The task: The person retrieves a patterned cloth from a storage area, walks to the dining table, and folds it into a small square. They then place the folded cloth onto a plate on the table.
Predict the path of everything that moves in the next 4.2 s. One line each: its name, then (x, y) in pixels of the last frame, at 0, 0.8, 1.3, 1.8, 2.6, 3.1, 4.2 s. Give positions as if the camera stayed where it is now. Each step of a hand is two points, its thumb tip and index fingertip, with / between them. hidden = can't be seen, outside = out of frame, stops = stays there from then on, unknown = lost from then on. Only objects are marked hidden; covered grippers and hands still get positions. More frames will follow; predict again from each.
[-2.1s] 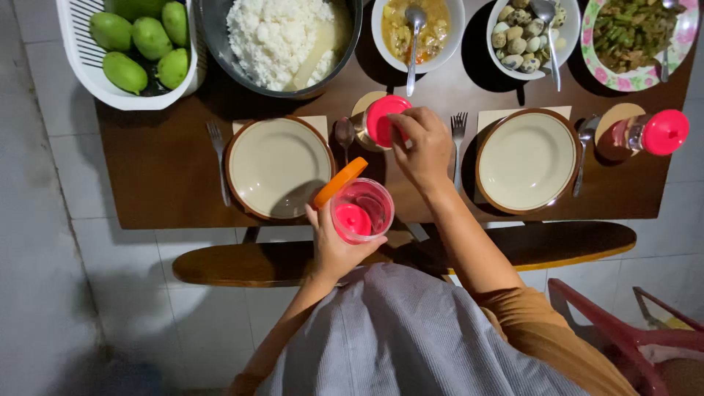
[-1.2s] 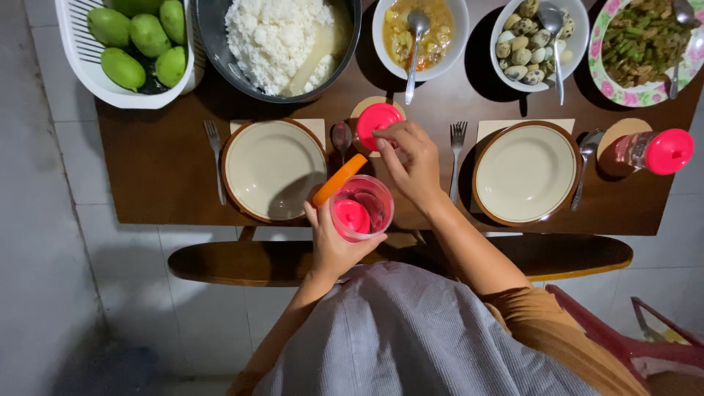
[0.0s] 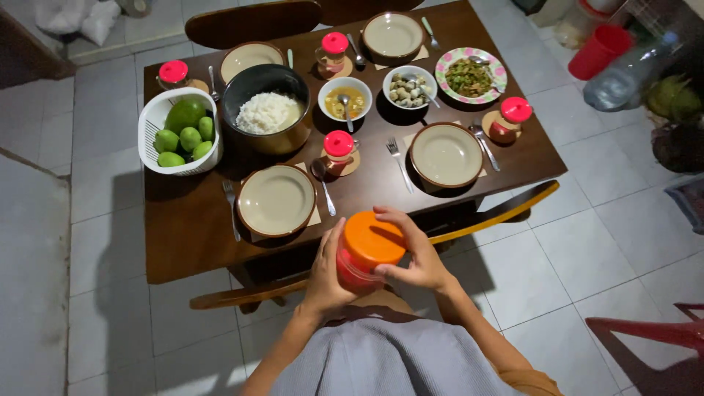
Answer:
clear plastic jar holding pink lids: (361, 267) outside outside outside outside outside outside
orange jar lid: (374, 239) outside outside outside outside outside outside
left hand: (380, 287)/(340, 218) outside outside outside outside outside outside/(417, 392)
right hand: (378, 269)/(379, 218) outside outside outside outside outside outside

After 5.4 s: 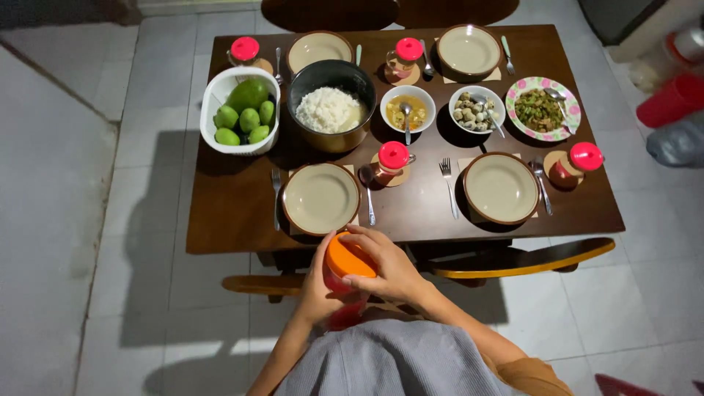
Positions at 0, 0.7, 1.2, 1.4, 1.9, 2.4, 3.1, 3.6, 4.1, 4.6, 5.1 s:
clear plastic jar holding pink lids: (343, 288) (363, 269) (388, 272) (390, 272) (384, 268) (279, 313) (68, 356) (5, 261) (55, 245) (63, 166) (103, 83)
orange jar lid: (353, 257) (377, 244) (402, 246) (404, 247) (397, 243) (279, 284) (59, 327) (0, 238) (56, 233) (68, 156) (108, 75)
left hand: (361, 292)/(332, 232) (381, 280)/(361, 215) (397, 278)/(384, 218) (402, 278)/(384, 219) (399, 276)/(374, 217) (307, 308)/(250, 271) (99, 346)/(41, 322) (24, 260)/outside (67, 247)/(45, 224) (72, 174)/(54, 144) (110, 93)/(101, 64)
right hand: (347, 282)/(347, 238) (369, 266)/(374, 224) (396, 270)/(397, 227) (398, 270)/(398, 226) (394, 266)/(390, 224) (284, 311)/(268, 271) (54, 352)/(46, 302) (1, 258)/outside (57, 249)/(62, 218) (64, 173)/(81, 145) (100, 89)/(118, 63)

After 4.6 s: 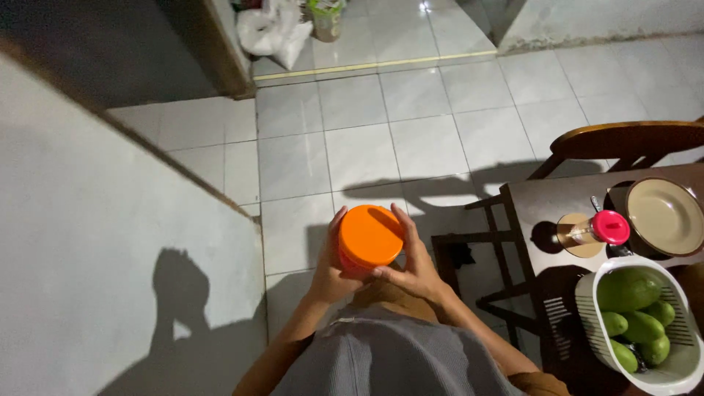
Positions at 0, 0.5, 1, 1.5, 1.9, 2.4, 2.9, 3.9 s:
clear plastic jar holding pink lids: (364, 259) (380, 81) outside outside outside outside outside outside
orange jar lid: (371, 234) (388, 62) outside outside outside outside outside outside
left hand: (381, 274)/(344, 213) (391, 104)/(367, 57) outside outside outside outside outside outside
right hand: (371, 274)/(393, 206) (383, 97)/(409, 48) outside outside outside outside outside outside

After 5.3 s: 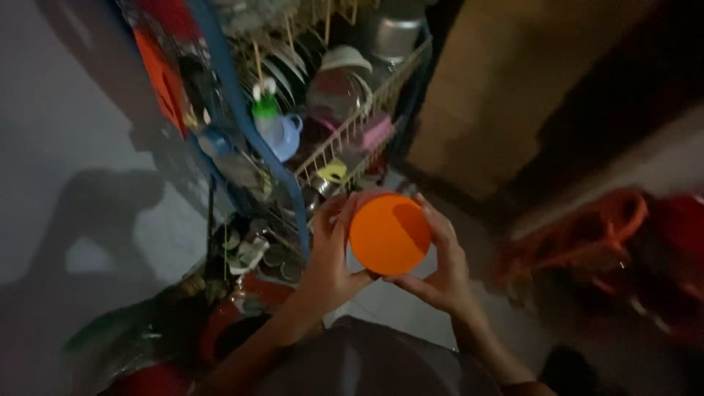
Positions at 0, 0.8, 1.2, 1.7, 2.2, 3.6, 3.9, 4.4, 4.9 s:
clear plastic jar holding pink lids: (380, 225) outside outside outside outside outside outside hidden hidden
orange jar lid: (389, 234) outside outside outside outside outside outside hidden hidden
left hand: (386, 269)/(352, 197) outside outside outside outside (310, 41)/(287, 11) (297, 139)/(266, 114) (318, 333)/(272, 356) outside
right hand: (387, 278)/(421, 210) outside outside outside outside (305, 26)/outside (290, 129)/(274, 81) (321, 314)/(271, 283) outside

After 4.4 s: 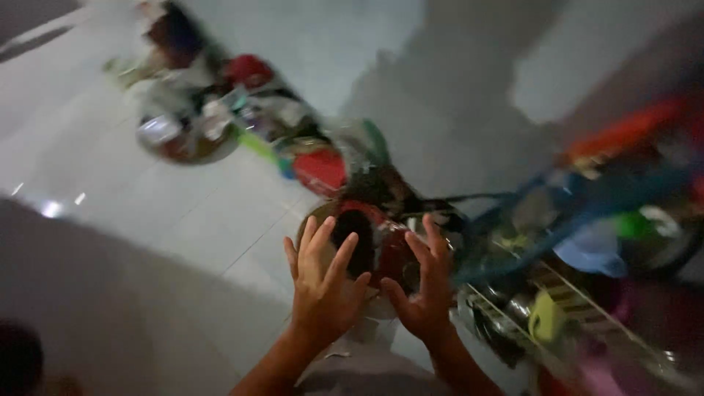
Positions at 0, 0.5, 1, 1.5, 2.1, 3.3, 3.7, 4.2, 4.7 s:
left hand: (365, 278)/(354, 235) (157, 341)/(110, 315) outside outside outside outside outside outside outside
right hand: (382, 280)/(411, 234) (162, 336)/(167, 283) outside outside outside outside outside outside outside

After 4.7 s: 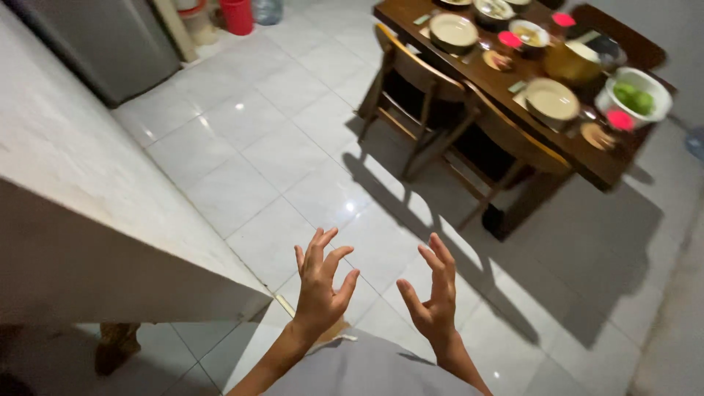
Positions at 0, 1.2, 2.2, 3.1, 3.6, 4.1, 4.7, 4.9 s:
left hand: (357, 273)/(352, 252) (248, 10)/(238, 1) outside outside outside outside outside outside
right hand: (400, 279)/(418, 249) outside outside outside outside outside outside outside

